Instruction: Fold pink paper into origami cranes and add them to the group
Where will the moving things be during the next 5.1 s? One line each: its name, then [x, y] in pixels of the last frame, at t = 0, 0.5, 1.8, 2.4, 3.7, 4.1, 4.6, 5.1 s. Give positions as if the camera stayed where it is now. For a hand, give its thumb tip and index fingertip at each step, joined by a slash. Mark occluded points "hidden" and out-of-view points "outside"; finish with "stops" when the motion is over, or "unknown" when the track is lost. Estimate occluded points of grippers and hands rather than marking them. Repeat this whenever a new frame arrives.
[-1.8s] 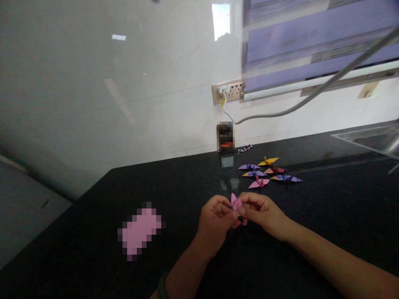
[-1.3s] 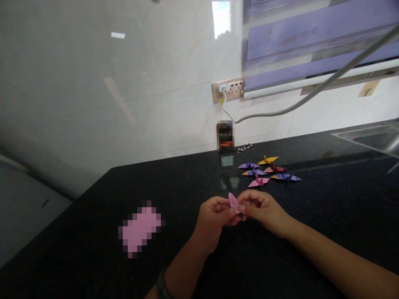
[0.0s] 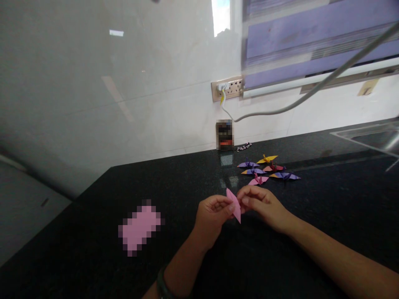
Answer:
left hand: [236, 207]/[234, 204] [236, 206]/[228, 192] [234, 205]/[236, 210] [238, 206]/[237, 202] [237, 208]/[237, 205] [237, 209]/[238, 207] [235, 205]/[236, 206] [236, 206]/[236, 203]
right hand: [242, 200]/[238, 202] [239, 205]/[239, 206] [237, 205]/[242, 209] [239, 205]/[235, 209] [239, 206]/[235, 206] [242, 210]/[234, 210] [242, 204]/[238, 205] [238, 202]/[236, 206]

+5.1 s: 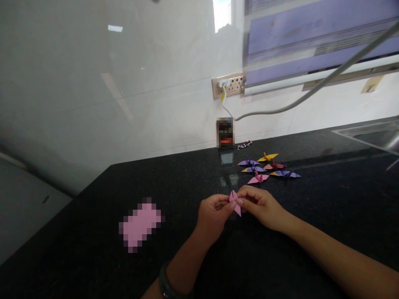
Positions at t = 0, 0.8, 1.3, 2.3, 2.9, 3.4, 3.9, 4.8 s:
left hand: [237, 203]/[236, 200] [236, 205]/[238, 212] [233, 201]/[235, 202] [227, 195]/[233, 205] [229, 197]/[232, 204] [234, 201]/[235, 201] [234, 200]/[235, 199] [235, 202]/[237, 199]
right hand: [238, 200]/[236, 204] [236, 204]/[239, 211] [234, 209]/[237, 214] [239, 201]/[239, 216] [236, 204]/[235, 205] [236, 206]/[235, 207] [237, 202]/[235, 204] [237, 200]/[238, 206]

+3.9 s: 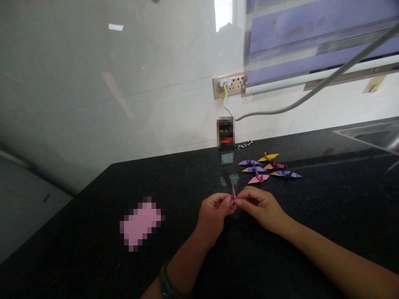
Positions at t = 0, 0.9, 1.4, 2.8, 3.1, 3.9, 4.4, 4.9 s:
pink origami crane: [234, 200] [234, 204] [235, 209] [235, 216] [236, 216] [236, 216] [233, 212] [234, 211]
left hand: [234, 200]/[236, 199] [235, 202]/[238, 199] [235, 200]/[242, 210] [240, 205]/[245, 212] [243, 208]/[245, 211] [242, 210]/[243, 210] [237, 203]/[240, 208] [237, 203]/[239, 206]
right hand: [238, 202]/[236, 204] [237, 200]/[239, 206] [239, 200]/[237, 202] [243, 207]/[239, 205] [248, 211]/[244, 210] [246, 209]/[244, 212] [245, 211]/[239, 212] [246, 212]/[239, 213]

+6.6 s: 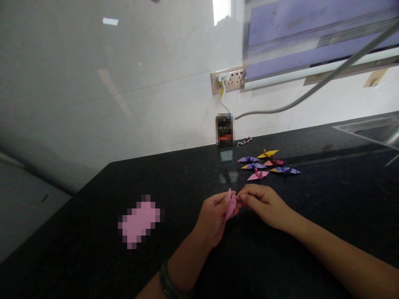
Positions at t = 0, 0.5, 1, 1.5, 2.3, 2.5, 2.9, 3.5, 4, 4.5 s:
pink origami crane: [231, 204] [234, 204] [232, 206] [231, 205] [237, 195] [235, 198] [236, 202] [238, 208] stops
left hand: [232, 194]/[239, 194] [238, 197]/[244, 195] [237, 199]/[239, 201] [234, 198]/[237, 200] [234, 198]/[229, 195] [237, 201]/[237, 208] [235, 204]/[234, 210] [234, 204]/[235, 218] stops
right hand: [242, 195]/[240, 206] [239, 199]/[241, 209] [237, 198]/[237, 204] [242, 197]/[242, 203] [242, 192]/[247, 200] [242, 193]/[243, 203] [239, 202]/[241, 206] [240, 207]/[242, 216] stops

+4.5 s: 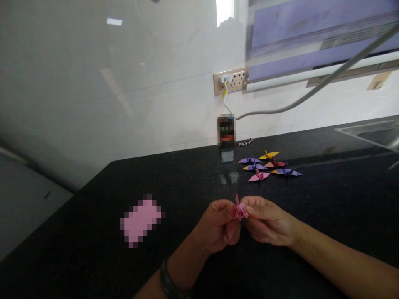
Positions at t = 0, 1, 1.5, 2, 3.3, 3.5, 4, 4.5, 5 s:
pink origami crane: [241, 210] [250, 228] [236, 199] [236, 199] [242, 208] [243, 209] [244, 208] [244, 209] [237, 191]
left hand: [232, 206]/[237, 220] [237, 222]/[243, 233] [228, 193]/[236, 208] [227, 193]/[232, 207] [236, 205]/[238, 217] [237, 205]/[238, 220] [236, 205]/[240, 222] [237, 205]/[239, 220] [226, 193]/[227, 204]
right hand: [244, 207]/[244, 215] [254, 222]/[249, 226] [242, 198]/[245, 206] [242, 197]/[246, 206] [246, 206]/[246, 212] [246, 207]/[246, 214] [247, 209]/[248, 216] [245, 205]/[248, 214] [245, 189]/[252, 201]

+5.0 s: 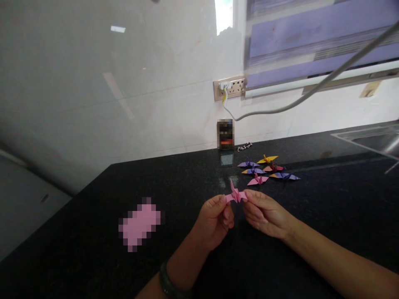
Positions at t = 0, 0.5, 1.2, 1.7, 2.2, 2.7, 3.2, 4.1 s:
pink origami crane: [236, 195] [238, 196] [231, 193] [239, 199] [239, 194] [234, 194] [242, 202] [240, 212]
left hand: [226, 197]/[227, 208] [210, 188]/[229, 206] [223, 195]/[224, 207] [229, 200]/[232, 211] [214, 190]/[232, 207] [224, 194]/[227, 203] [234, 202]/[233, 214] [228, 201]/[224, 213]
right hand: [244, 193]/[251, 205] [246, 191]/[251, 203] [254, 184]/[255, 194] [246, 191]/[252, 203] [244, 188]/[252, 199] [243, 190]/[248, 202] [257, 178]/[259, 186] [246, 203]/[246, 205]

